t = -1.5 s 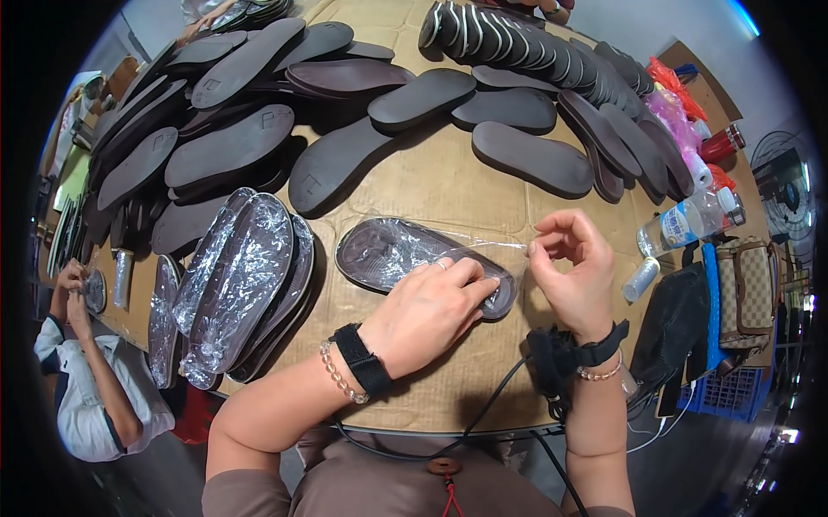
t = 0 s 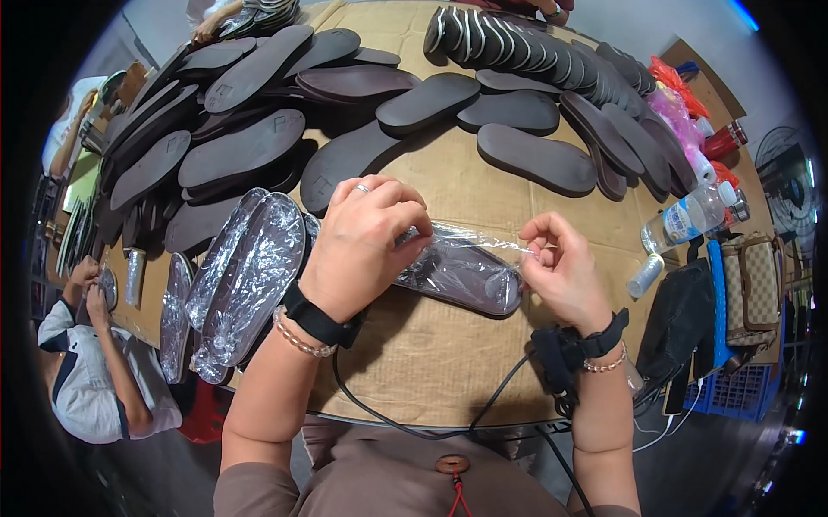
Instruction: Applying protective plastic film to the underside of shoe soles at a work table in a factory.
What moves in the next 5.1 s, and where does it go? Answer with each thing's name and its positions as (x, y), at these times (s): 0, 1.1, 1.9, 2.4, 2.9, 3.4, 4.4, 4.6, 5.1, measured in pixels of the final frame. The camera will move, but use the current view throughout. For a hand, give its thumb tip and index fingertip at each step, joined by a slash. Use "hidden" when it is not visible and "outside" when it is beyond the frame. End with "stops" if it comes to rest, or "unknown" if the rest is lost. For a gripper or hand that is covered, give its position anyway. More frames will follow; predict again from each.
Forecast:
clear plastic film sheet: (446, 243) (441, 231) (490, 245) (503, 248) (452, 223) (501, 253) (500, 254) (496, 237) (504, 254)
left hand: (417, 242)/(416, 233) (407, 212)/(402, 184) (492, 221)/(480, 215) (486, 255)/(486, 236) (503, 257)/(507, 221) (499, 253)/(496, 230) (494, 261)/(490, 248) (498, 260)/(492, 248) (490, 258)/(489, 249)

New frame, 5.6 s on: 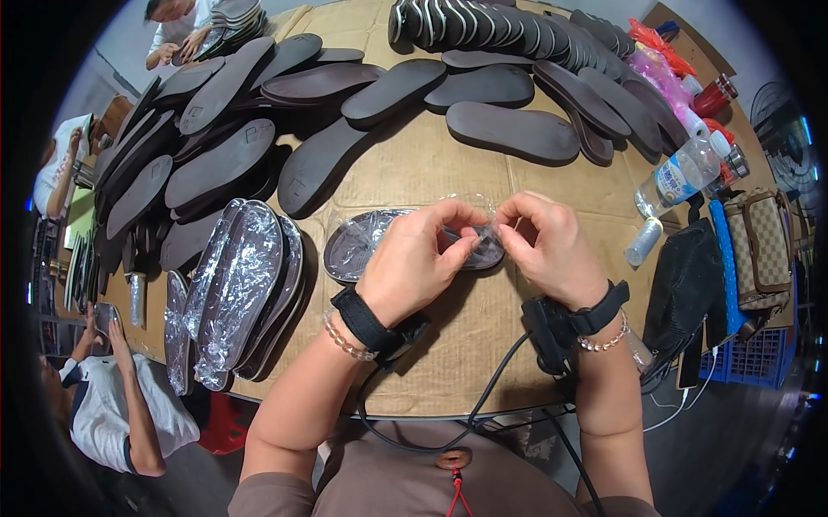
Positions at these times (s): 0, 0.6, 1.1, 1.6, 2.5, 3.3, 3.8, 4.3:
dark brown shoe sole: (373, 243) (373, 243) (373, 243) (373, 243) (373, 243) (373, 243) (373, 243) (432, 255)
clear plastic film sheet: (479, 226) (485, 236) (482, 235) (484, 232) (486, 235) (465, 226) (461, 236) (454, 244)
left hand: (475, 241)/(475, 222) (476, 244)/(480, 237) (474, 233)/(465, 233) (474, 228)/(469, 234) (486, 237)/(469, 234) (452, 216)/(446, 189) (455, 191)/(450, 182) (465, 196)/(461, 187)
right hand: (502, 229)/(506, 227) (503, 233)/(511, 230) (503, 231)/(510, 232) (505, 229)/(513, 233) (499, 231)/(503, 227) (507, 224)/(513, 223) (508, 262)/(518, 253) (491, 262)/(485, 243)

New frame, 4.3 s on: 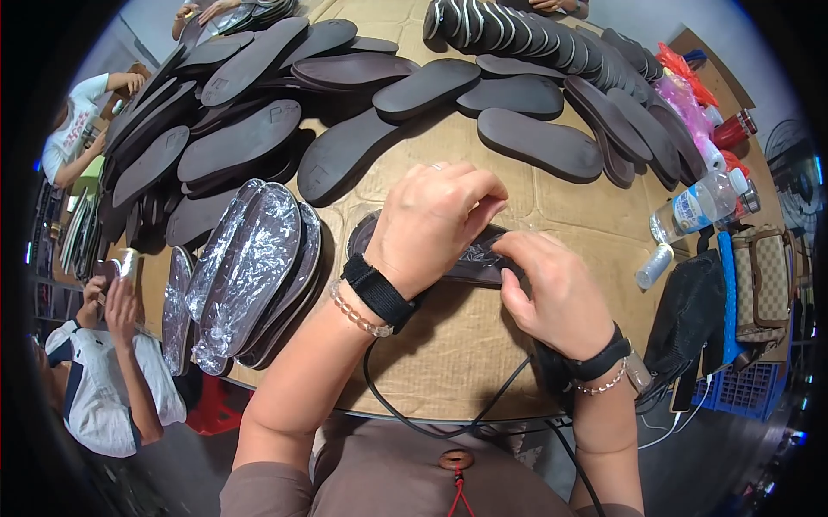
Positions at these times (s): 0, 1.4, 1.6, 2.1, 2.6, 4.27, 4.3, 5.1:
dark brown shoe sole: (459, 261) (461, 248) (428, 246) (423, 246) (421, 245) (417, 254) (419, 251) (441, 251)
clear plastic film sheet: (476, 251) (478, 241) (429, 242) (422, 242) (421, 242) (419, 251) (421, 248) (440, 246)
left hand: (493, 204)/(490, 195) (431, 272)/(453, 246) (367, 237)/(385, 188) (374, 225)/(360, 223) (389, 256)/(373, 236) (379, 250)/(387, 226) (377, 250)/(386, 226) (344, 195)/(343, 152)
right hand: (510, 272)/(506, 253) (510, 256)/(514, 252) (510, 255)/(514, 251) (515, 250)/(520, 246) (515, 251)/(520, 247) (488, 289)/(472, 265) (489, 290)/(473, 268) (491, 291)/(496, 274)

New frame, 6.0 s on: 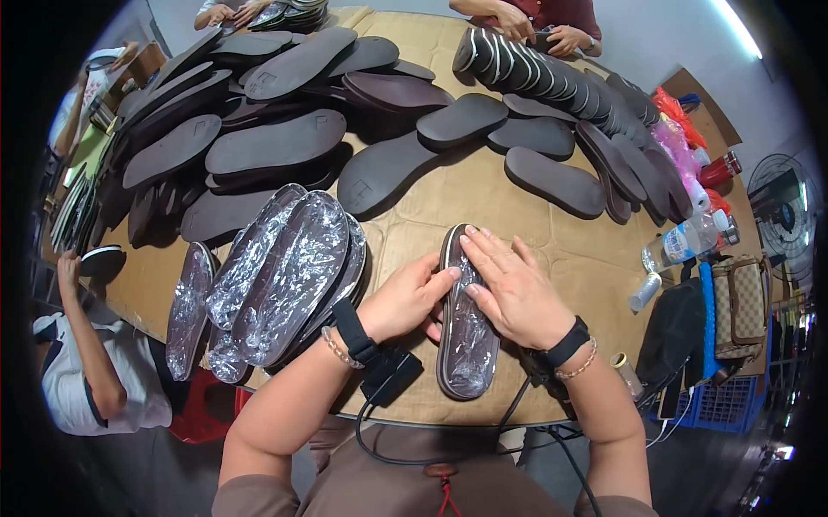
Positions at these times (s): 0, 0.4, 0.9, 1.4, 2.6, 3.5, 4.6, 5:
dark brown shoe sole: (467, 317) (468, 305) (471, 302) (473, 300) (468, 299) (465, 306) (470, 284) (469, 278)
clear plastic film sheet: (468, 317) (469, 305) (473, 302) (476, 300) (469, 296) (465, 304) (470, 284) (469, 278)
left hand: (458, 270)/(460, 270) (459, 273)/(455, 270) (461, 273)/(455, 268) (464, 274)/(453, 266) (411, 485)/(427, 483) outside (457, 301)/(451, 238) (435, 362)/(447, 243)
right hand: (468, 293)/(467, 239) (479, 329)/(472, 300) (471, 382)/(463, 357) (477, 392)/(469, 373) (455, 365)/(470, 362) (494, 288)/(496, 274) (490, 283)/(477, 262) (482, 308)/(466, 286)

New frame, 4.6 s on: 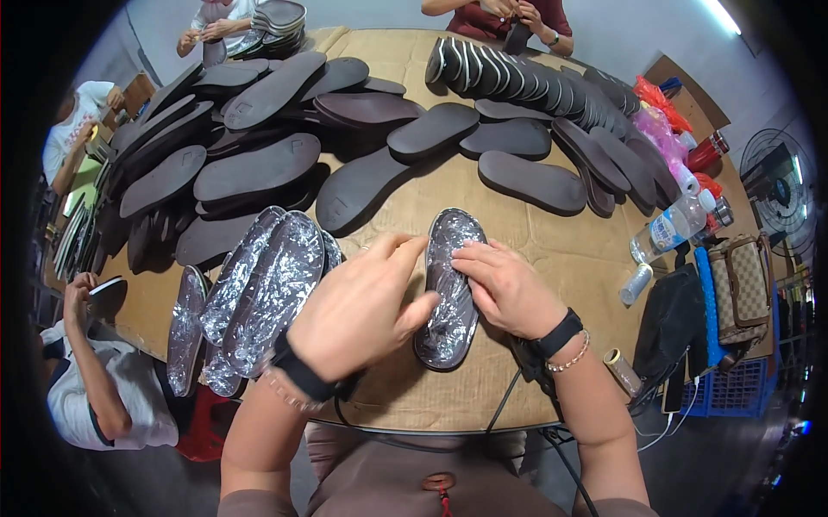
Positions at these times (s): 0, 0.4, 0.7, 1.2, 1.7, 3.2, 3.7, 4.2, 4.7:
dark brown shoe sole: (450, 290) (448, 283) (451, 278) (453, 280) (453, 279) (451, 315) (459, 312) (464, 309) (451, 315)
clear plastic film sheet: (450, 290) (448, 283) (451, 278) (453, 280) (453, 279) (451, 315) (459, 312) (464, 309) (451, 315)
left hand: (429, 305)/(420, 245) (420, 369)/(424, 250) (419, 362)/(427, 250) (415, 357)/(432, 250) (416, 356)/(434, 251) (422, 273)/(441, 235) (438, 297)/(443, 243) (442, 293)/(448, 241) (442, 278)/(461, 230)
right hand: (470, 287)/(455, 267) (463, 312)/(445, 292) (454, 353)/(431, 334) (459, 366)/(431, 344) (455, 346)/(430, 315) (460, 314)/(451, 258) (461, 400)/(449, 357) (485, 408)/(466, 384) (486, 339)/(456, 320)

